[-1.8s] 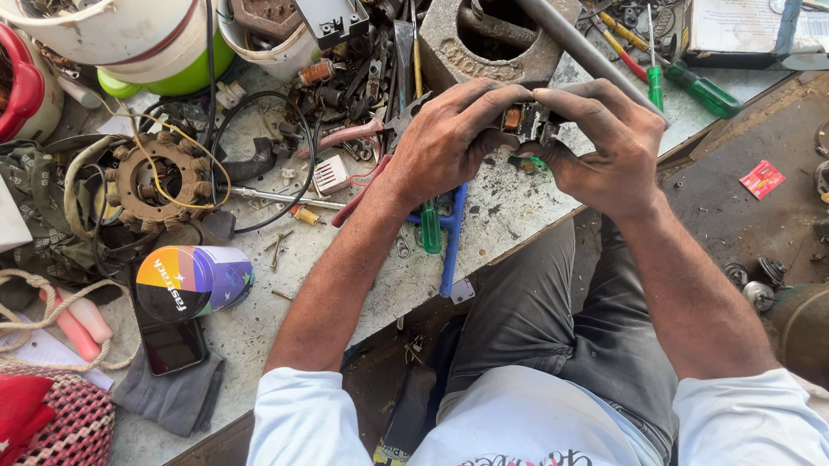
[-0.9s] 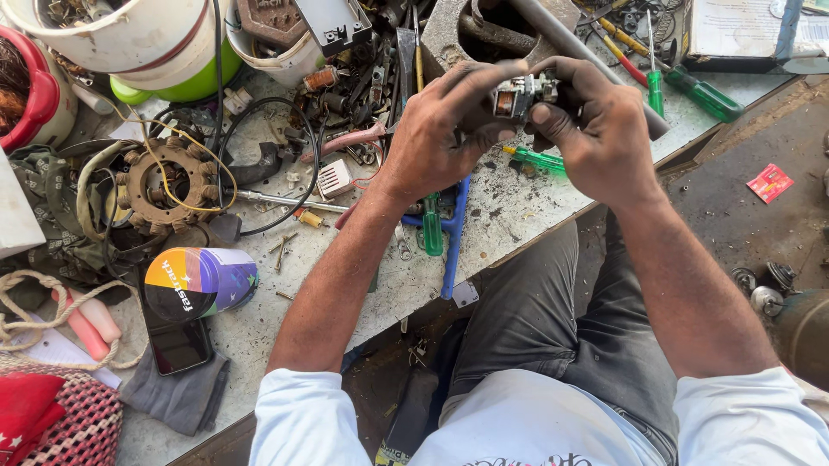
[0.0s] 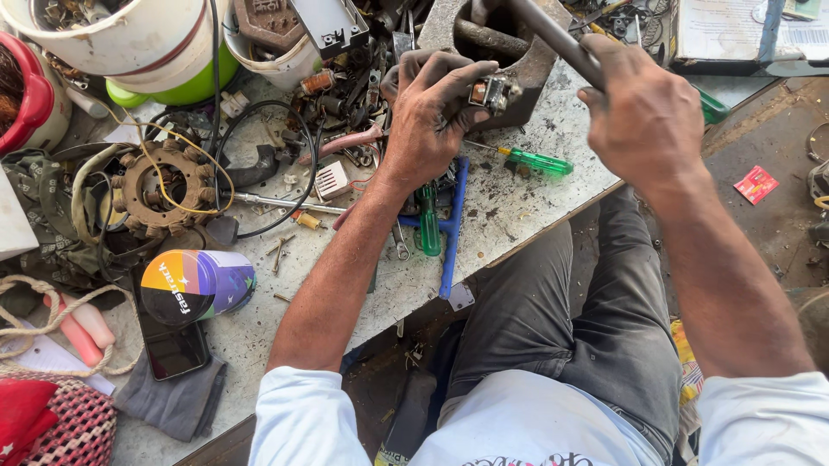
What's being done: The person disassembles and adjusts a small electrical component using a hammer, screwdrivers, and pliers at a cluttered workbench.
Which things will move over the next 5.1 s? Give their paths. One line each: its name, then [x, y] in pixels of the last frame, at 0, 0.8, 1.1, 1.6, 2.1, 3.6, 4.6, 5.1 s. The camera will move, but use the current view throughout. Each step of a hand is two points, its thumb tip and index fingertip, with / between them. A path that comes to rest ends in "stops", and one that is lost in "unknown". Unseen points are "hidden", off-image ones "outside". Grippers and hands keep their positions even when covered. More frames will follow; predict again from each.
small relay with copper coil: [494, 93] [511, 111] [512, 112] [501, 106] [507, 103] [510, 117] [524, 118] [508, 129]
claw hammer with dark handle: [570, 49] [616, 140] [603, 147] [578, 154] [586, 152] [577, 150] [658, 170] [632, 136]
left hand: [488, 118]/[492, 70] [502, 133]/[512, 87] [505, 137]/[510, 87] [494, 125]/[513, 81] [496, 119]/[506, 78] [505, 117]/[525, 82] [503, 123]/[522, 93] [481, 109]/[542, 93]
right hand: [584, 95]/[593, 40] [633, 174]/[649, 138] [624, 184]/[627, 134] [603, 184]/[585, 139] [611, 184]/[596, 140] [616, 183]/[608, 142] [654, 201]/[659, 148] [637, 161]/[646, 112]

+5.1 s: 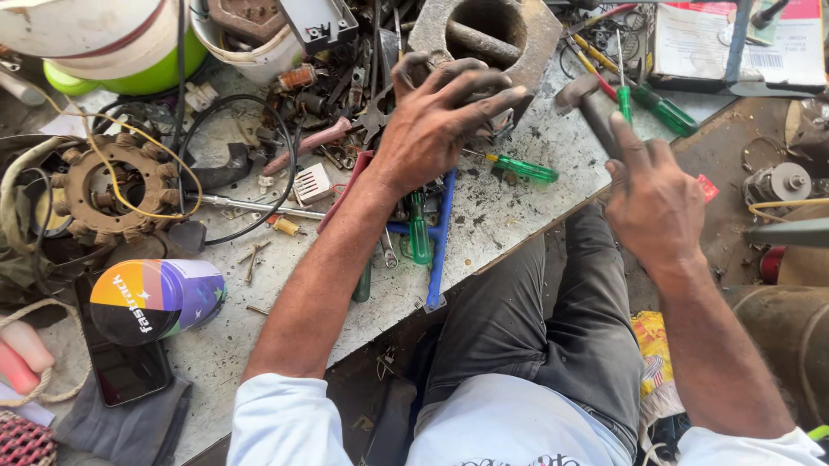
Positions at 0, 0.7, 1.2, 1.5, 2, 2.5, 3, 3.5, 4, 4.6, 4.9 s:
small relay with copper coil: [490, 129] [495, 134] [515, 146] [527, 144] [527, 141] [531, 138] [532, 137] [370, 99] [336, 123] [302, 112] [290, 120]
pliers with red and pink handles: [355, 140] [355, 140] [355, 140] [355, 140] [355, 140] [355, 140] [355, 140] [355, 140] [355, 140] [355, 140] [328, 133]
left hand: [463, 108]/[523, 95] [471, 127]/[497, 114] [485, 173]/[513, 121] [512, 170]/[519, 123] [521, 168]/[524, 121] [517, 163]/[519, 118] [528, 173]/[540, 112] [370, 130]/[354, 89] [336, 138]/[330, 99] [314, 131]/[281, 96] [314, 130]/[287, 78]
right hand: [610, 164]/[619, 117] [505, 174]/[521, 120] [519, 158]/[539, 136] [529, 164]/[559, 134] [536, 156]/[560, 129] [534, 159]/[570, 121] [548, 145]/[573, 112] [492, 202]/[491, 185] [428, 220]/[428, 196] [407, 236]/[407, 210] [394, 245]/[392, 218]

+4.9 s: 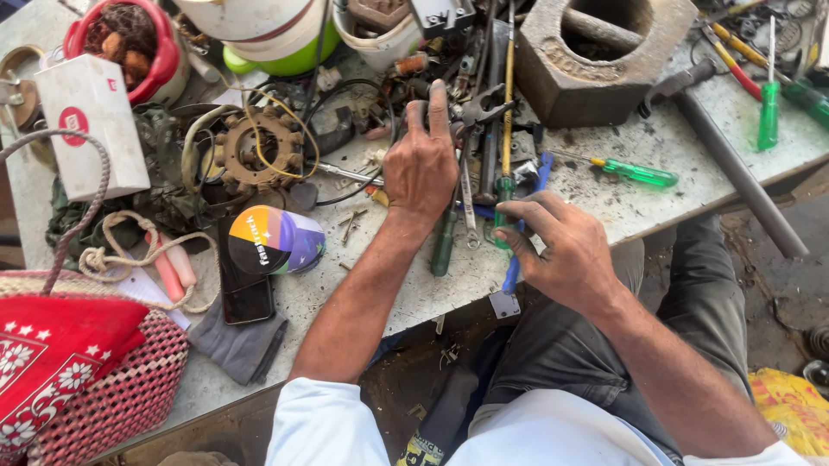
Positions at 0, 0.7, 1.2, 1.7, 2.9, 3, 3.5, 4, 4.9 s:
small relay with copper coil: [425, 114] [405, 91] [454, 130] [518, 133] [609, 219] [614, 221] [614, 242] [619, 261] [614, 255]
pliers with red and pink handles: [456, 127] [448, 155] [730, 212] [631, 285] [605, 294] [606, 296] [616, 308] [602, 321] [604, 309]
left hand: [443, 125]/[430, 77] [388, 112]/[400, 68] [433, 138]/[461, 109] [513, 153]/[513, 117] [607, 241]/[626, 197] [604, 243]/[629, 201] [588, 251]/[650, 217] [635, 273]/[616, 249] [638, 262]/[606, 240]
right hand: [498, 234]/[501, 208] [440, 195]/[462, 130] [698, 295]/[730, 255] [618, 340]/[609, 286] [622, 355]/[603, 323] [627, 356]/[615, 332] [631, 356]/[626, 349] [611, 354]/[606, 336] [624, 341]/[616, 289]

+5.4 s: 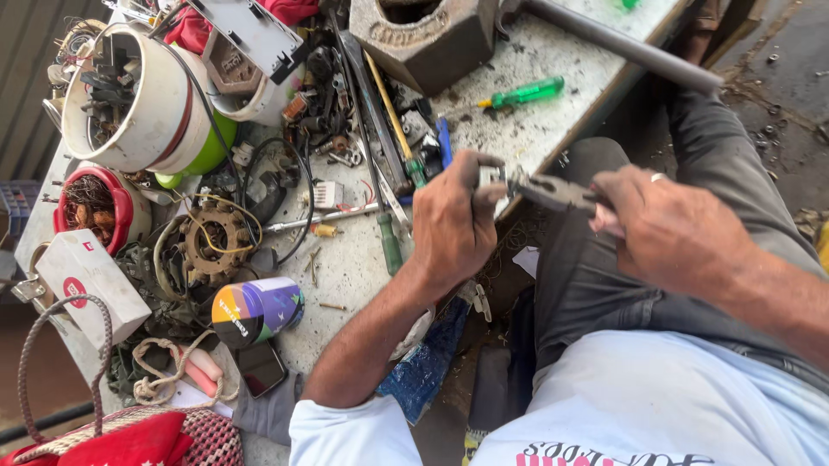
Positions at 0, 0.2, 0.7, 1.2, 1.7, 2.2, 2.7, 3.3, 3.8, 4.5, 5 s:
small relay with copper coil: [499, 181] [486, 193] [445, 199] [388, 168] [376, 138] [441, 133] [495, 143] [501, 147] [492, 148] [496, 159] [487, 160]
pliers with red and pink handles: [589, 207] [592, 207] [570, 218] [522, 179] [558, 133] [589, 168] [586, 175] [603, 179] [584, 187] [588, 207] [588, 218]
left hand: [498, 184]/[493, 174] [485, 193]/[481, 186] [414, 148]/[446, 191] [335, 159]/[376, 159] [347, 138]/[374, 124] [437, 154]/[446, 113] [492, 160]/[500, 121] [503, 161]/[512, 125] [493, 161]/[507, 132] [487, 176]/[513, 139] [476, 174]/[506, 142]
right hand: [595, 218]/[604, 187] [594, 219]/[625, 186] [573, 213]/[629, 170] [545, 219]/[563, 194] [567, 173]/[556, 160] [586, 206]/[594, 202] [595, 208]/[599, 195] [606, 218]/[629, 203] [586, 224]/[604, 209] [584, 238]/[579, 237] [597, 249]/[581, 243]

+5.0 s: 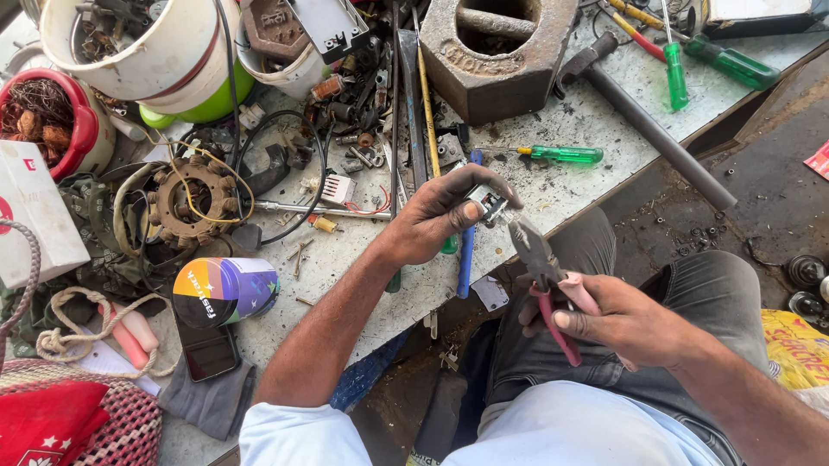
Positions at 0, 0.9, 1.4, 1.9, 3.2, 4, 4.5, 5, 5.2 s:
small relay with copper coil: [486, 203] [489, 208] [493, 207] [500, 218] [507, 224] [485, 178] [505, 175] stops
pliers with red and pink handles: [552, 283] [568, 258] [574, 251] [573, 273] [564, 296] [591, 274] stops
left hand: [476, 215]/[506, 192] [509, 218]/[507, 204] [508, 221]/[512, 200] [502, 246]/[518, 207] [503, 245]/[526, 209] [484, 194]/[497, 141] [500, 202]/[499, 161] [501, 197]/[501, 161] [502, 206]/[502, 158]
right hand: [555, 316]/[538, 306] [573, 279]/[572, 224] [592, 267]/[588, 231] [560, 295]/[573, 292] [551, 323]/[550, 322] [586, 304]/[578, 298] [583, 309]/[575, 306] [594, 304]/[569, 287] [588, 306]/[571, 305]

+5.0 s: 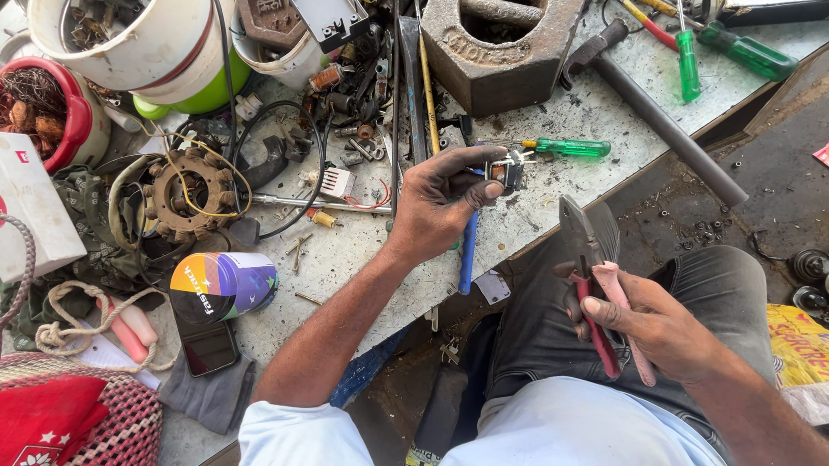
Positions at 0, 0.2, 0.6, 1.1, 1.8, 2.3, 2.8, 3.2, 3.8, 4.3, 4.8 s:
small relay with copper coil: [506, 171] [506, 172] [503, 166] [502, 162] [499, 164] [489, 163] [478, 151] [504, 61] [485, 46] [467, 40] [468, 37]
pliers with red and pink handles: [593, 272] [589, 272] [586, 275] [585, 277] [583, 281] [581, 284] [580, 285] [597, 284] [594, 282] [688, 218] outside
left hand: [502, 193]/[502, 156] [504, 202]/[503, 153] [501, 193]/[496, 153] [498, 186]/[491, 150] [494, 188]/[492, 147] [492, 186]/[475, 163] [488, 173]/[491, 131] [494, 83]/[498, 37] [475, 66]/[470, 42] [470, 55]/[456, 42] [475, 58]/[440, 18]
right hand: [595, 301]/[570, 284] [589, 303]/[571, 302] [587, 305]/[572, 307] [585, 306]/[572, 313] [581, 308]/[570, 316] [578, 312]/[569, 318] [580, 311]/[565, 314] [596, 313]/[578, 305] [593, 311]/[571, 289] [664, 294]/[653, 245] outside

